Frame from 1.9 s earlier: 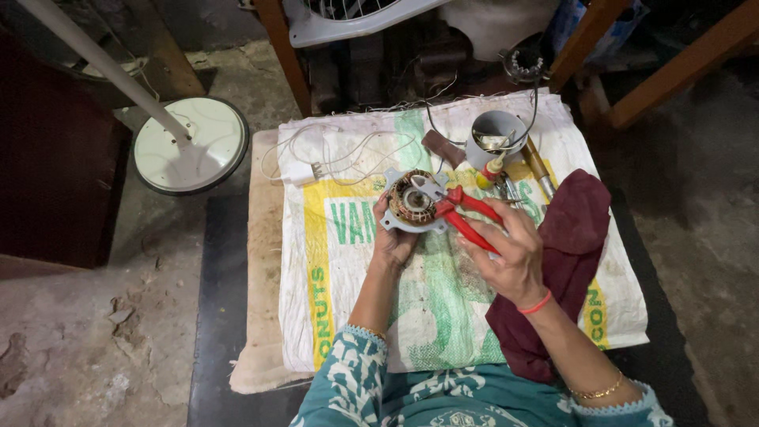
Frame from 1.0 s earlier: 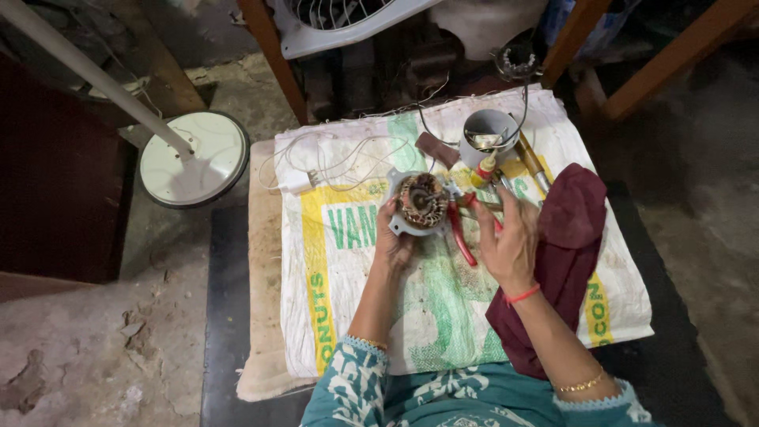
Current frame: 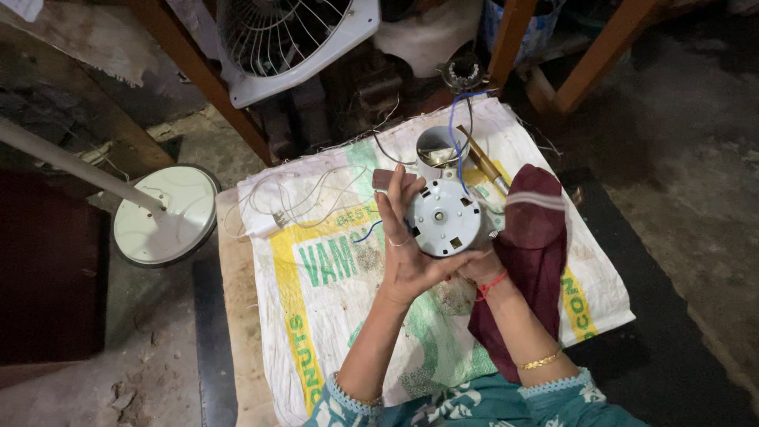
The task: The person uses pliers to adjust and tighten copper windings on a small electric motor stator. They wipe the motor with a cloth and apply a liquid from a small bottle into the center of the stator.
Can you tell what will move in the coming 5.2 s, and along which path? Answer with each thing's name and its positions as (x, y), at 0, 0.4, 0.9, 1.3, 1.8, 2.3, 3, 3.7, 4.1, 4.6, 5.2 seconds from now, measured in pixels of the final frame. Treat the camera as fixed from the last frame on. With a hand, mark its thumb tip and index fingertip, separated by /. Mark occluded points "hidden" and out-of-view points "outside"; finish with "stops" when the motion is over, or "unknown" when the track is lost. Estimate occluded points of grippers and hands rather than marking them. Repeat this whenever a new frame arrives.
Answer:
small electric motor with copper windings: (446, 217) (447, 216) (427, 217) (417, 216) (442, 222) (445, 223) (426, 227) (374, 246) (368, 244) stops
left hand: (482, 259)/(376, 195) (481, 260)/(377, 194) (444, 248)/(395, 195) (458, 246)/(354, 191) (484, 241)/(360, 213) (484, 240)/(360, 209) (427, 226)/(379, 208) (345, 241)/(372, 226) (342, 243)/(366, 226) (343, 238)/(374, 227) (331, 242)/(368, 224)
right hand: (457, 229)/(441, 207) (455, 246)/(443, 200) (451, 222)/(442, 221) (461, 213)/(428, 194) (475, 209)/(447, 194) (493, 225)/(463, 206) (468, 233)/(457, 223) (385, 245)/(387, 238) (364, 289)/(348, 210) (362, 284)/(349, 222) (359, 276)/(345, 221)

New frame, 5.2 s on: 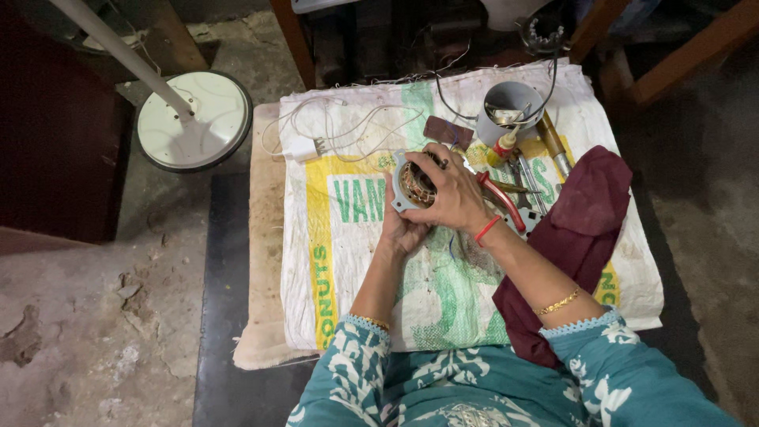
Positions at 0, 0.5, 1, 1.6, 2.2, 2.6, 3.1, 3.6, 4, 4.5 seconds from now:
small electric motor with copper windings: (419, 185) (430, 186) (423, 187) (421, 180) (420, 176) (423, 180) (424, 180) (421, 182) (423, 181) (436, 198)
red-handled pliers: (491, 192) (491, 192) (491, 192) (472, 189) (482, 206) (435, 238) (447, 230) (491, 172) (485, 180) (481, 124)
left hand: (384, 176)/(423, 166) (399, 182)/(417, 170) (391, 180)/(421, 170) (383, 179)/(418, 166) (382, 178)/(419, 166) (385, 178)/(421, 164) (390, 181)/(423, 165) (385, 178)/(422, 166) (385, 180)/(419, 165) (402, 186)/(431, 176)
right hand: (407, 216)/(408, 155) (424, 221)/(413, 174) (430, 174)/(430, 170) (466, 236)/(488, 186) (486, 243)/(504, 194) (457, 272)/(453, 219) (460, 268)/(455, 217) (493, 212)/(496, 162) (494, 216)/(500, 167) (516, 135)/(501, 93)

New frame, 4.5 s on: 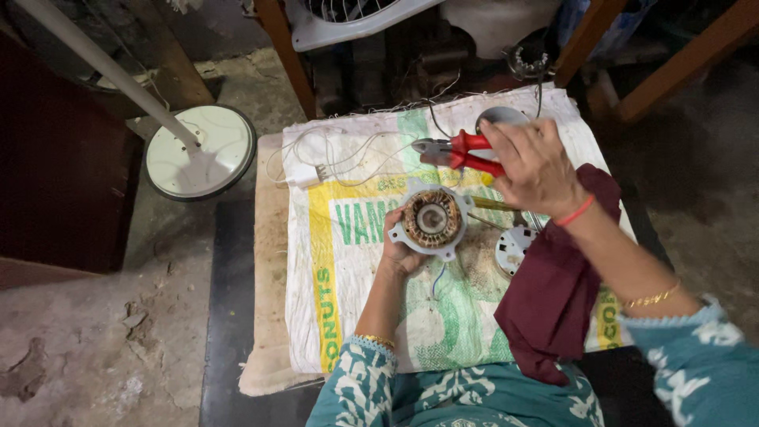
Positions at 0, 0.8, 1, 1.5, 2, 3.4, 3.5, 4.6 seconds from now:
small electric motor with copper windings: (432, 219) (429, 218) (421, 213) (414, 202) stops
red-handled pliers: (461, 152) (447, 166) (454, 148) (486, 212) (470, 205) (488, 197) (487, 197) (460, 224)
left hand: (398, 209)/(426, 198) (395, 207)/(429, 197) (387, 204)/(426, 192) (379, 204)/(417, 187) (389, 203)/(419, 189) stops
right hand: (503, 159)/(486, 121) (468, 157)/(446, 150) (489, 158)/(481, 124) (517, 216)/(506, 192) (473, 236)/(483, 199) (484, 218)/(503, 194) (482, 220)/(501, 195) (475, 238)/(463, 221)

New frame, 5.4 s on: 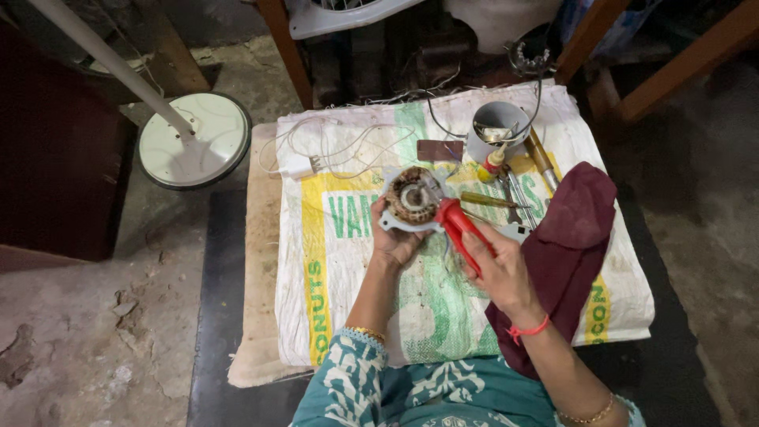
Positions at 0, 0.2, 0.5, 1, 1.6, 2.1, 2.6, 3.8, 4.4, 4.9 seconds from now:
red-handled pliers: (453, 221) (453, 218) (482, 202) (434, 238) (475, 201) (490, 174) (472, 174) (483, 207) (482, 167) (471, 210)
right hand: (465, 235)/(453, 217) (469, 235)/(459, 214) (499, 221)/(486, 202) (448, 256)/(445, 229) (484, 216)/(475, 202) (506, 189)/(497, 174) (508, 172)/(487, 165) (508, 199)/(495, 198) (514, 166)/(499, 173) (481, 221)/(469, 228)

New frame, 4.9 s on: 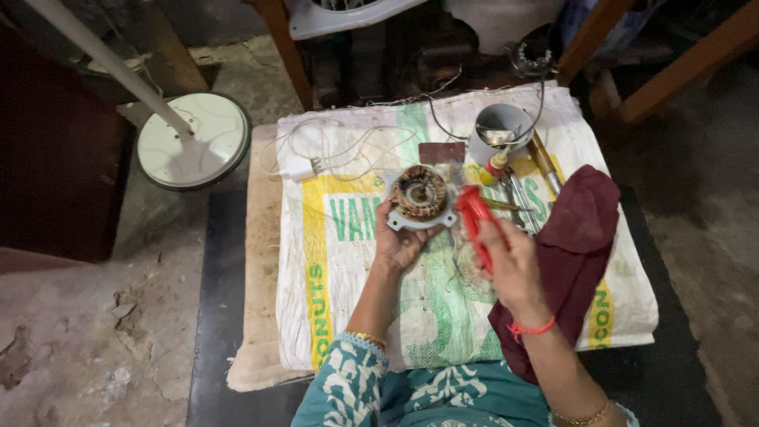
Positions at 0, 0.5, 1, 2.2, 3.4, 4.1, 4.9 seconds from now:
red-handled pliers: (472, 213) (448, 222) (454, 215) (467, 224) (450, 228) (445, 224) (470, 216)
right hand: (482, 225)/(470, 232) (461, 238)/(459, 253) (477, 231)/(462, 232) (480, 247)/(469, 257) (460, 249)/(455, 258) (460, 242)/(453, 257) (479, 232)/(466, 245)

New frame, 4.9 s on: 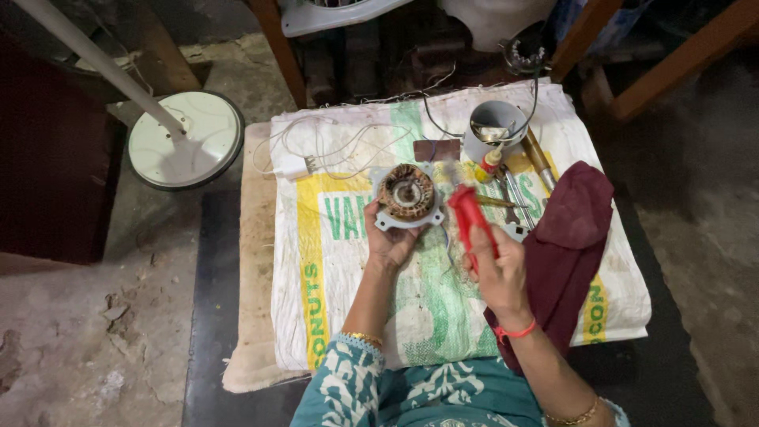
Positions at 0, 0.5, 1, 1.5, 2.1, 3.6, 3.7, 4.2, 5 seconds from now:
small electric motor with copper windings: (407, 196) (415, 199) (414, 199) (412, 198) (413, 199) (419, 199) (418, 198) (419, 201) (457, 180)
red-handled pliers: (467, 213) (433, 236) (499, 201) (492, 193) hidden hidden hidden hidden (501, 193)
left hand: (372, 200)/(401, 185) (381, 202)/(407, 188) (380, 202)/(407, 187) (378, 203)/(405, 188) (383, 203)/(404, 191) (390, 200)/(409, 190) (389, 200)/(409, 190) (391, 203)/(407, 190) (468, 221)/(429, 138)
right hand: (476, 230)/(463, 243) (443, 254)/(439, 251) (507, 225)/(490, 237) (491, 218)/(493, 236) (434, 197)/(427, 190) (426, 193)/(444, 193) (425, 195)/(458, 199) (433, 198)/(434, 197) (464, 206)/(462, 179)

